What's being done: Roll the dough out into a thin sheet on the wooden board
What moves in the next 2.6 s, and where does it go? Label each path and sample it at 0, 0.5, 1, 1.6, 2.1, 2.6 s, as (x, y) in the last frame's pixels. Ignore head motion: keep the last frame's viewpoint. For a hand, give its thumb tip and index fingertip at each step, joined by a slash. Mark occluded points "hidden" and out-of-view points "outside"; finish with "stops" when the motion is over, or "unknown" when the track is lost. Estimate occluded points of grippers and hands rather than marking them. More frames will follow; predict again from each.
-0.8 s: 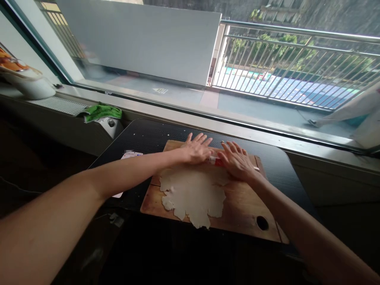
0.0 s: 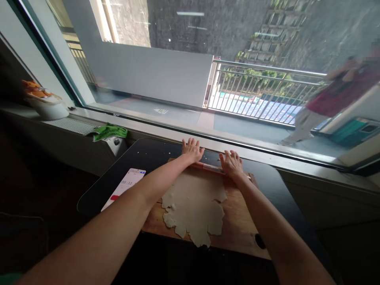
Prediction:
red and white rolling pin: (217, 169) (231, 173) (247, 183) stops
left hand: (205, 149)/(201, 144) (186, 158)/(184, 160) (195, 169)/(189, 165) (196, 171)/(190, 167) (196, 171)/(194, 168) unknown
right hand: (221, 156)/(223, 153) (235, 180)/(231, 174) (248, 188)/(247, 181) stops

